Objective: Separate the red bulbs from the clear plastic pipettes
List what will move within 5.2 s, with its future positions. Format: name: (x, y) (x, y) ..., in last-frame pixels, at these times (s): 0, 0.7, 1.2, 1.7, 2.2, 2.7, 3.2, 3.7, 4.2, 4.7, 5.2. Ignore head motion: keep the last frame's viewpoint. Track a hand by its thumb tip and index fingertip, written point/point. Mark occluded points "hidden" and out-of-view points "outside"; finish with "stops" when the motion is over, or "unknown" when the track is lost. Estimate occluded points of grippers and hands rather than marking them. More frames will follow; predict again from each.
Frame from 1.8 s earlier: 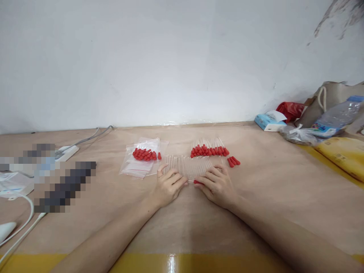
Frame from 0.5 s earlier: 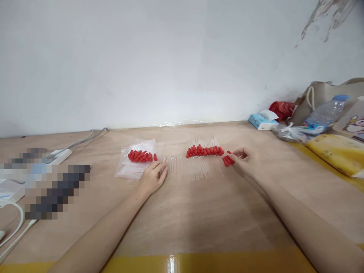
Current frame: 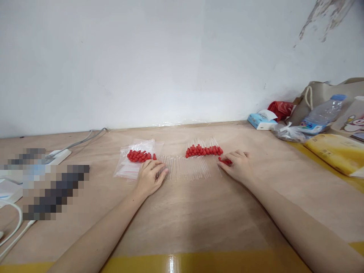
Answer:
red rubber bulb: hidden (219, 150) (214, 145) (189, 178) (192, 183) (193, 185) (210, 169) (227, 152) (228, 157) (227, 158) hidden
clear pipette tube: hidden hidden (212, 138) (179, 178) (183, 183) (184, 185) (171, 175) (156, 164) hidden hidden hidden
left hand: (166, 170)/(167, 166) (158, 168)/(163, 164) (158, 168)/(163, 163) (175, 178)/(179, 174) (179, 183)/(181, 183) (179, 184)/(180, 185) (167, 178)/(170, 177) (155, 167)/(160, 162) (165, 174)/(165, 166) (166, 180)/(168, 168) (161, 186)/(162, 164)
right hand: (220, 161)/(223, 161) (214, 149)/(217, 152) (218, 144)/(217, 148) (199, 178)/(195, 178) (194, 182)/(195, 182) (196, 184)/(196, 186) (207, 174)/(206, 175) (227, 156)/(230, 151) (228, 158)/(230, 158) (227, 157)/(228, 159) (208, 147)/(207, 149)

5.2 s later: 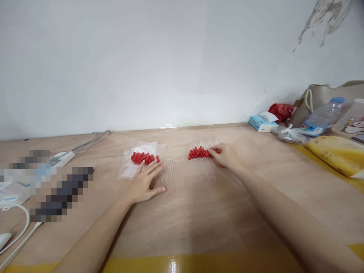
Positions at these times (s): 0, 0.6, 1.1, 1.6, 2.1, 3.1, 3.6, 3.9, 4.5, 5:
red rubber bulb: (209, 152) (203, 145) (198, 183) (196, 187) (213, 173) (230, 160) hidden hidden hidden hidden
clear pipette tube: hidden (200, 140) (188, 184) (189, 188) (167, 167) hidden hidden hidden hidden hidden
red rubber bulb: hidden hidden hidden hidden hidden hidden hidden (220, 152) (203, 164) (192, 184)
clear pipette tube: hidden hidden hidden hidden hidden hidden hidden (216, 144) (192, 162) (184, 186)
red rubber bulb: hidden hidden hidden hidden hidden hidden hidden hidden (229, 151) (240, 143)
clear pipette tube: hidden hidden hidden hidden hidden hidden hidden hidden (222, 144) (230, 138)
left hand: (165, 187)/(166, 165) (162, 178)/(164, 166) (184, 186)/(189, 180) (185, 187)/(187, 188) (160, 172)/(166, 166) (166, 171)/(165, 169) (166, 172)/(166, 168) (165, 172)/(165, 167) (169, 174)/(168, 160) (182, 187)/(184, 185)
right hand: (211, 149)/(210, 150) (205, 145)/(205, 148) (207, 184)/(202, 183) (200, 187)/(199, 187) (219, 174)/(214, 170) (228, 159)/(230, 160) (230, 154)/(230, 154) (222, 150)/(226, 154) (208, 165)/(207, 163) (196, 184)/(195, 184)

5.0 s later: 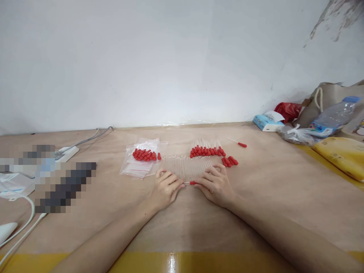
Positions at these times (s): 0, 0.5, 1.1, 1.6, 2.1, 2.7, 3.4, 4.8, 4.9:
red rubber bulb: (193, 183) (195, 185) (233, 149) (230, 159) hidden hidden hidden hidden hidden
clear pipette tube: (185, 184) (186, 185) (161, 162) hidden hidden hidden hidden hidden hidden
red rubber bulb: (242, 145) (242, 145) (242, 145) (242, 145) (232, 145) (217, 146) (201, 182) (234, 159) (234, 158)
clear pipette tube: (233, 141) (233, 141) (233, 141) (233, 141) (223, 141) (210, 142) (188, 181) hidden hidden
left hand: (183, 184)/(184, 183) (179, 185)/(181, 185) (159, 165)/(164, 157) (166, 168)/(167, 162) (166, 168)/(167, 163) (169, 169)/(162, 153) (176, 182)/(179, 181) (165, 177)/(169, 165) (165, 176)/(169, 164)
right hand: (197, 183)/(196, 182) (202, 184)/(200, 185) (234, 152)/(234, 149) (231, 157)/(233, 158) unknown

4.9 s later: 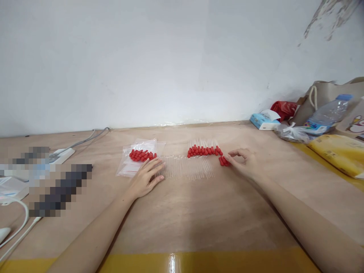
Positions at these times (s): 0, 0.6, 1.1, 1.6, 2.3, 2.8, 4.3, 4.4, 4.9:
red rubber bulb: hidden (218, 148) (202, 160) (193, 184) (193, 189) (220, 154) hidden hidden hidden
clear pipette tube: hidden (215, 142) (191, 152) (183, 184) (184, 188) (156, 160) hidden hidden hidden
red rubber bulb: hidden hidden hidden (222, 152) (222, 152) hidden hidden (223, 151) (202, 167)
clear pipette tube: hidden hidden hidden (219, 144) (219, 144) hidden hidden (220, 144) (191, 165)
left hand: (162, 177)/(166, 164) (162, 180)/(164, 165) (162, 173)/(160, 156) (181, 184)/(185, 182) (178, 187)/(182, 188) (154, 165)/(159, 155) (163, 170)/(163, 163) (163, 170)/(163, 163) (168, 174)/(165, 158)
right hand: (228, 156)/(229, 156) (217, 149)/(220, 153) (207, 164)/(206, 163) (194, 186)/(192, 182) (198, 189)/(197, 192) (222, 157)/(220, 152) unknown

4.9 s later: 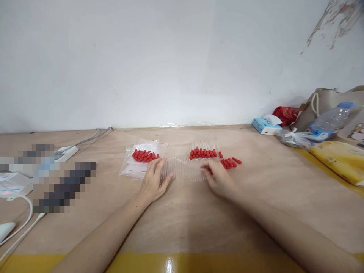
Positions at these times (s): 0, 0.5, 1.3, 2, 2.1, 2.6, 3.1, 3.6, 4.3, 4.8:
red rubber bulb: (205, 169) (196, 187) (239, 148) (238, 158) hidden hidden hidden hidden hidden hidden
clear pipette tube: (194, 167) (187, 187) (162, 164) hidden hidden hidden hidden hidden hidden hidden
red rubber bulb: (221, 155) (221, 155) (221, 155) (221, 155) (221, 155) (220, 154) (211, 151) (194, 183) (240, 148) hidden
clear pipette tube: (218, 146) (218, 146) (218, 146) (218, 146) (218, 146) (218, 146) (203, 144) (187, 183) (163, 165) hidden
left hand: (170, 175)/(168, 158) (185, 188)/(188, 187) (158, 166)/(165, 158) (168, 172)/(170, 166) (168, 171)/(170, 164) (168, 172)/(170, 163) (170, 173)/(166, 157) (185, 185)/(189, 182) (162, 166)/(167, 158) (171, 171)/(171, 167)
right hand: (204, 167)/(203, 169) (196, 188)/(195, 185) (239, 152)/(239, 147) (237, 155)/(236, 159) (241, 153)/(238, 157) (219, 153)/(224, 160) (214, 153)/(214, 153) (199, 182)/(195, 180) (241, 151)/(240, 147) unknown

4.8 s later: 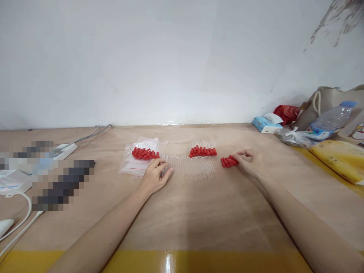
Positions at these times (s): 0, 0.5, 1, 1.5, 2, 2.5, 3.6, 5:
red rubber bulb: hidden (216, 151) (213, 144) (200, 177) (195, 180) (219, 155) hidden hidden
clear pipette tube: hidden (212, 144) (208, 132) (183, 177) (183, 180) (163, 159) hidden hidden
red rubber bulb: hidden hidden hidden hidden hidden hidden (215, 152) (193, 180)
clear pipette tube: hidden hidden hidden hidden hidden hidden (212, 144) (183, 180)
left hand: (170, 169)/(171, 165) (164, 166)/(166, 164) (165, 172)/(168, 164) (171, 178)/(174, 163) (180, 181)/(182, 181) (162, 164)/(167, 156) (170, 169)/(172, 164) (178, 179)/(180, 179)

